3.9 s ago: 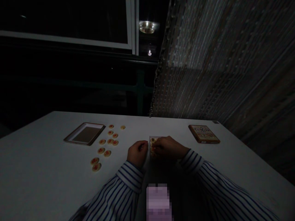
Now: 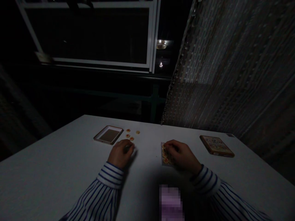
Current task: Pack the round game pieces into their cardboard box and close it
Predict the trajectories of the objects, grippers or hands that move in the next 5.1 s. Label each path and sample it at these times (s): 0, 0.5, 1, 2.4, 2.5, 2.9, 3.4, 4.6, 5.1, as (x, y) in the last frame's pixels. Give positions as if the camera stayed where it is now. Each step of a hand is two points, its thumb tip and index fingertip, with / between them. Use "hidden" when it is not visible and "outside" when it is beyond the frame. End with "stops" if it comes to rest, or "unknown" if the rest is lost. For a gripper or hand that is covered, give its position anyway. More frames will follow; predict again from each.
round wooden game piece with red character: hidden hidden (126, 153) (127, 146) (128, 145) (133, 145) (145, 146) (165, 146) (165, 149)
left hand: (134, 146)/(133, 145) (126, 153)/(124, 148) (127, 158)/(126, 150) (128, 148)/(129, 143) (129, 149)/(130, 143) (134, 148)/(135, 141) (146, 149)/(146, 142) (165, 149)/(166, 143) (165, 153)/(165, 147)
right hand: (167, 146)/(164, 147) (141, 148)/(138, 147) (137, 153)/(134, 152) (139, 151)/(135, 149) (139, 149)/(136, 147) (145, 145)/(141, 141) (161, 141)/(157, 138) (173, 145)/(169, 144) (170, 148)/(167, 148)

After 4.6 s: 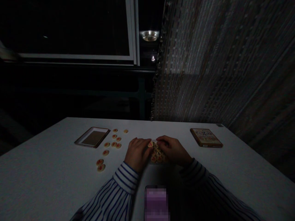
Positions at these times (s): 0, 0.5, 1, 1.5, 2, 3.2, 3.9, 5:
round wooden game piece with red character: (150, 144) (151, 148) (152, 148) (153, 147) (153, 146) (156, 144) (159, 146) (159, 152)
left hand: (151, 148)/(152, 141) (152, 151)/(152, 144) (153, 151)/(154, 146) (151, 149)/(152, 144) (151, 146)/(152, 144) (148, 147)/(149, 146) (149, 151)/(150, 148) (149, 151)/(151, 149)
right hand: (159, 143)/(156, 141) (156, 145)/(154, 146) (155, 148)/(153, 147) (156, 147)/(154, 145) (156, 146)/(152, 144) (158, 147)/(155, 142) (160, 148)/(159, 145) (160, 152)/(160, 152)

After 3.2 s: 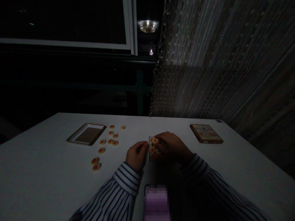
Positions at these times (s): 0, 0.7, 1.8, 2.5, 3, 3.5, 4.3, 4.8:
round wooden game piece with red character: (155, 141) (159, 143) (158, 149) stops
right hand: (157, 144)/(154, 139) (160, 145)/(158, 141) (160, 149)/(160, 149) (161, 150)/(162, 152) (161, 150)/(162, 152) (161, 150)/(162, 152) (164, 145)/(161, 145) (162, 144)/(162, 146)

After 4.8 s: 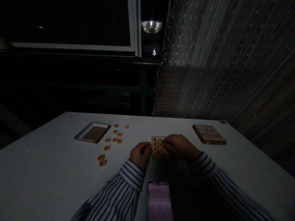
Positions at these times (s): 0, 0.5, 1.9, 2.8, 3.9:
round wooden game piece with red character: (108, 140) (108, 140) (106, 140) (106, 139) (121, 140)
left hand: (150, 146)/(151, 144) (134, 141)/(134, 137) (107, 141)/(110, 137) (107, 140)/(109, 136) (121, 143)/(123, 135)
right hand: (165, 144)/(164, 145) (156, 139)/(152, 135) (116, 139)/(115, 139) (120, 138)/(118, 136) (136, 139)/(133, 132)

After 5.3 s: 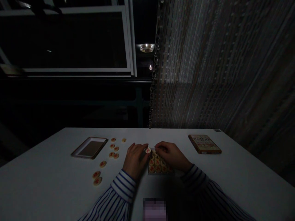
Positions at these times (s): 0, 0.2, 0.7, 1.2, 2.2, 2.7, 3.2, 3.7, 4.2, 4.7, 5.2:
round wooden game piece with red character: (148, 150) (150, 153) (150, 154) (151, 155) (152, 161) (151, 161) (150, 158) (150, 158) (151, 159) (152, 160) (152, 162)
left hand: (148, 153)/(149, 146) (149, 155)/(150, 148) (151, 159)/(150, 150) (148, 158)/(148, 152) (151, 158)/(151, 157) (151, 159)/(150, 158) (149, 158)/(148, 156) (149, 157)/(148, 156) (151, 158)/(150, 156) stops
right hand: (157, 150)/(154, 149) (157, 151)/(155, 151) (154, 155)/(151, 153) (155, 155)/(152, 154) (154, 160)/(150, 158) (153, 160)/(150, 159) (154, 158)/(151, 155) (154, 158)/(150, 156) (153, 158)/(151, 156) (153, 158)/(150, 159) (154, 159)/(149, 159)

